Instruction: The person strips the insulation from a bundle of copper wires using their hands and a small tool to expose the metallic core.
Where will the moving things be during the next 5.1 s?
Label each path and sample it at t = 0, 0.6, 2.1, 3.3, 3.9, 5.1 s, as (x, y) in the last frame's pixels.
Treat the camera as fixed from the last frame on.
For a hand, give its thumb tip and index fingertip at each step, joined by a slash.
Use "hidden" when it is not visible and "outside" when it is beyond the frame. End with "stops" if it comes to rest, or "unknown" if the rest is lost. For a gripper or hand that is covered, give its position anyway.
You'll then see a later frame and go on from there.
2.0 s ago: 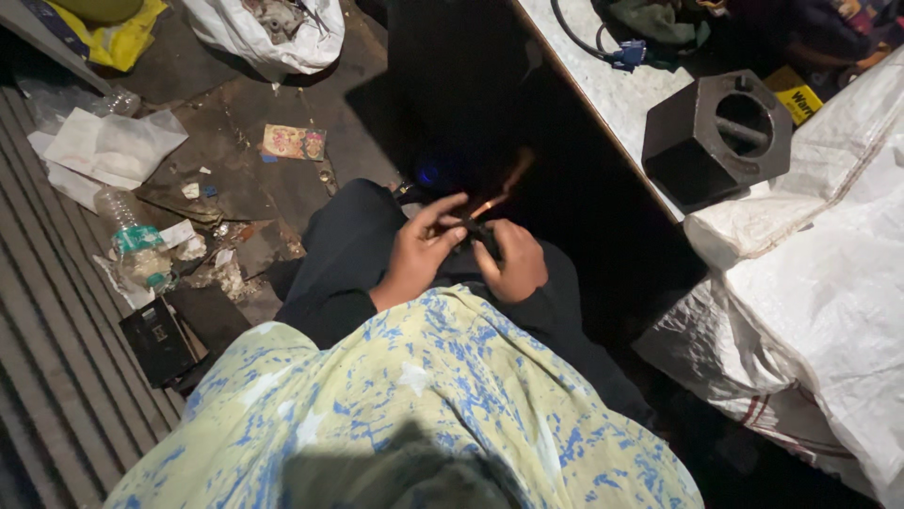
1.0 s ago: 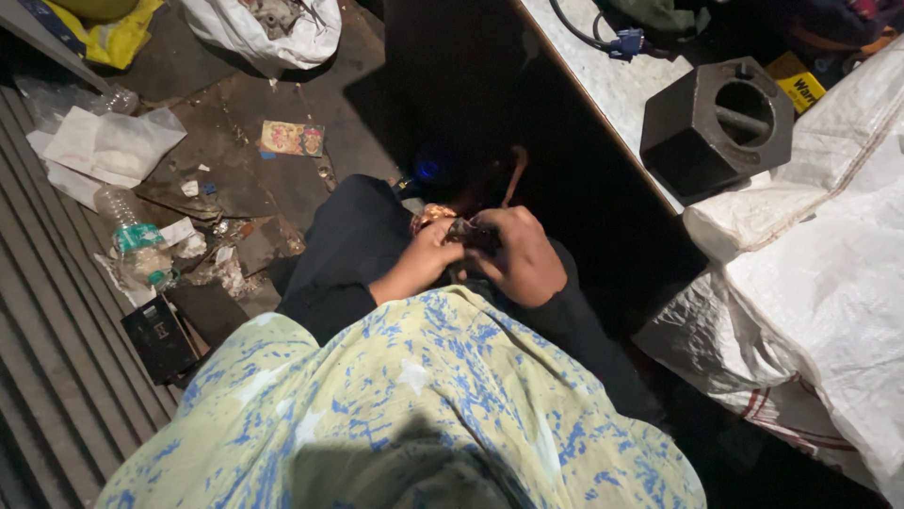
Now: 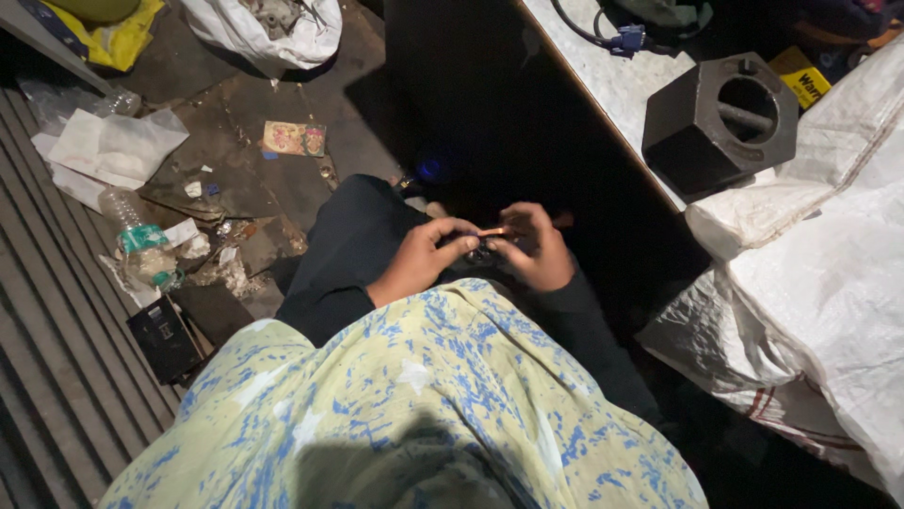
copper wire bundle: (497, 230) (491, 174) (504, 240) (565, 244) (496, 251) (496, 259)
small black wad of insulation tape: (482, 252) (483, 237) (466, 227) (479, 231) (476, 260) (499, 230)
left hand: (472, 244)/(477, 235) (464, 233)/(468, 233) (451, 232)/(457, 235) (472, 258)/(471, 212) (467, 250)/(475, 242) (487, 272)/(490, 224)
right hand: (495, 243)/(507, 210) (471, 252)/(488, 228) (487, 259)/(498, 205) (492, 240)/(493, 222) (477, 280)/(492, 253) (499, 231)/(497, 228)

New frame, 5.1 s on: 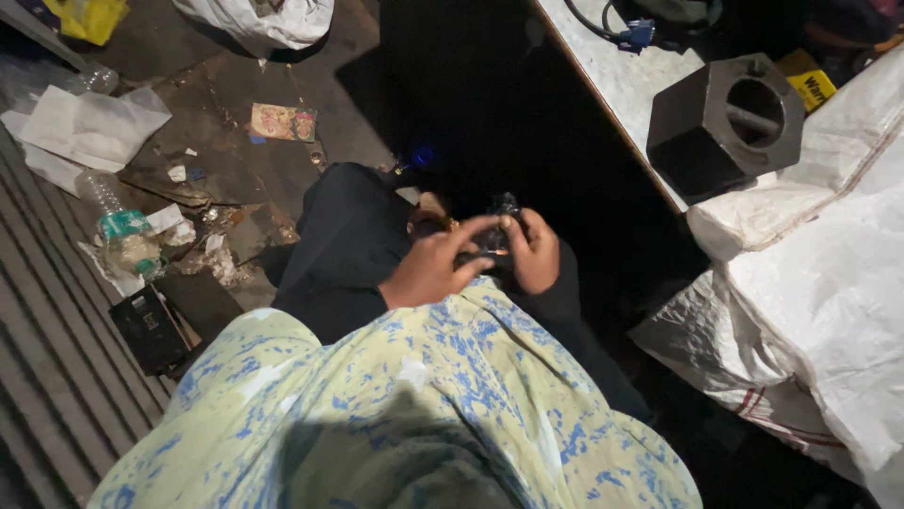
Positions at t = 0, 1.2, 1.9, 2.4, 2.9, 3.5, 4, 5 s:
copper wire bundle: (499, 252) (537, 194) (451, 229) (450, 228) (501, 268) (506, 233) (520, 168) (542, 212)
small black wad of insulation tape: (501, 222) (467, 258) (493, 246) (492, 242) (480, 248) (500, 251) (498, 249) (493, 256)
left hand: (490, 264)/(495, 216) (474, 234)/(483, 220) (501, 275)/(496, 260) (495, 263)/(488, 227) (476, 242)/(473, 232) (483, 245)/(472, 239) (484, 249)/(491, 238) (481, 250)/(496, 235)
right hand: (502, 223)/(500, 219) (479, 271)/(477, 240) (510, 239)/(512, 226) (516, 255)/(508, 234) (500, 276)/(494, 237) (503, 249)/(523, 221) (495, 258)/(499, 225) (510, 269)/(519, 242)

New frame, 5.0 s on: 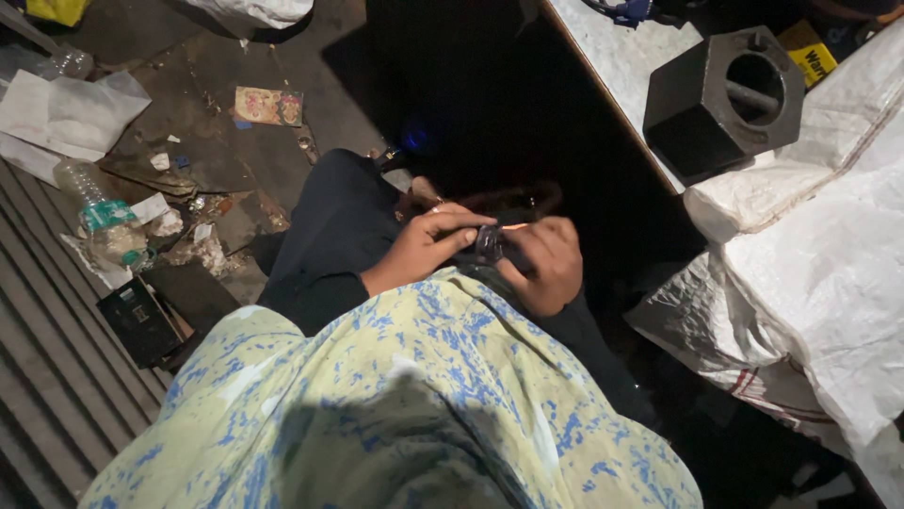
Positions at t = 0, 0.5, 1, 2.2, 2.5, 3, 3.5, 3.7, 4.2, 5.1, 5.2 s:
copper wire bundle: (537, 198) (426, 201) (428, 205) (521, 201) (519, 214) (461, 215) (452, 208) (458, 209) (447, 193) (476, 191) (472, 190)
small black wad of insulation tape: (487, 243) (505, 222) (494, 223) (487, 221) (484, 229) (497, 264) (484, 253) (486, 255) (486, 257) (477, 247) (476, 248)
left hand: (474, 237)/(490, 222) (480, 222)/(483, 212) (489, 243)/(488, 207) (467, 223)/(477, 202) (468, 217)/(475, 197) (491, 262)/(497, 246) (478, 267)/(488, 240) (476, 268)/(487, 243) (479, 267)/(491, 240) (471, 259)/(483, 232) (471, 260)/(482, 236)
right hand: (504, 257)/(513, 229) (499, 231)/(502, 205) (492, 209)/(495, 199) (488, 236)/(497, 208) (486, 250)/(495, 220) (503, 277)/(515, 236) (489, 269)/(488, 237) (487, 270)/(488, 237) (483, 276)/(483, 238) (481, 267)/(478, 231) (482, 267)/(478, 231)

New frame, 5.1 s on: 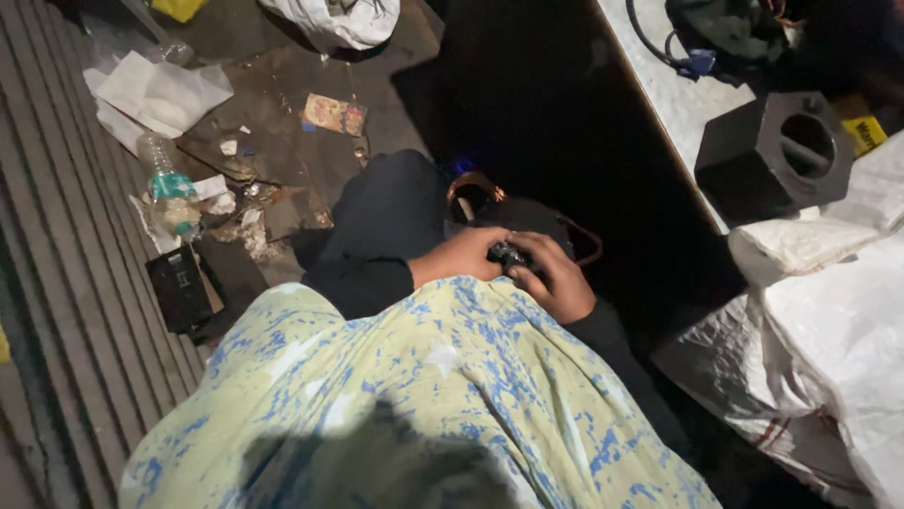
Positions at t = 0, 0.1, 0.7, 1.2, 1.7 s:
copper wire bundle: (516, 202) (511, 201) (517, 198) (516, 186) (507, 180)

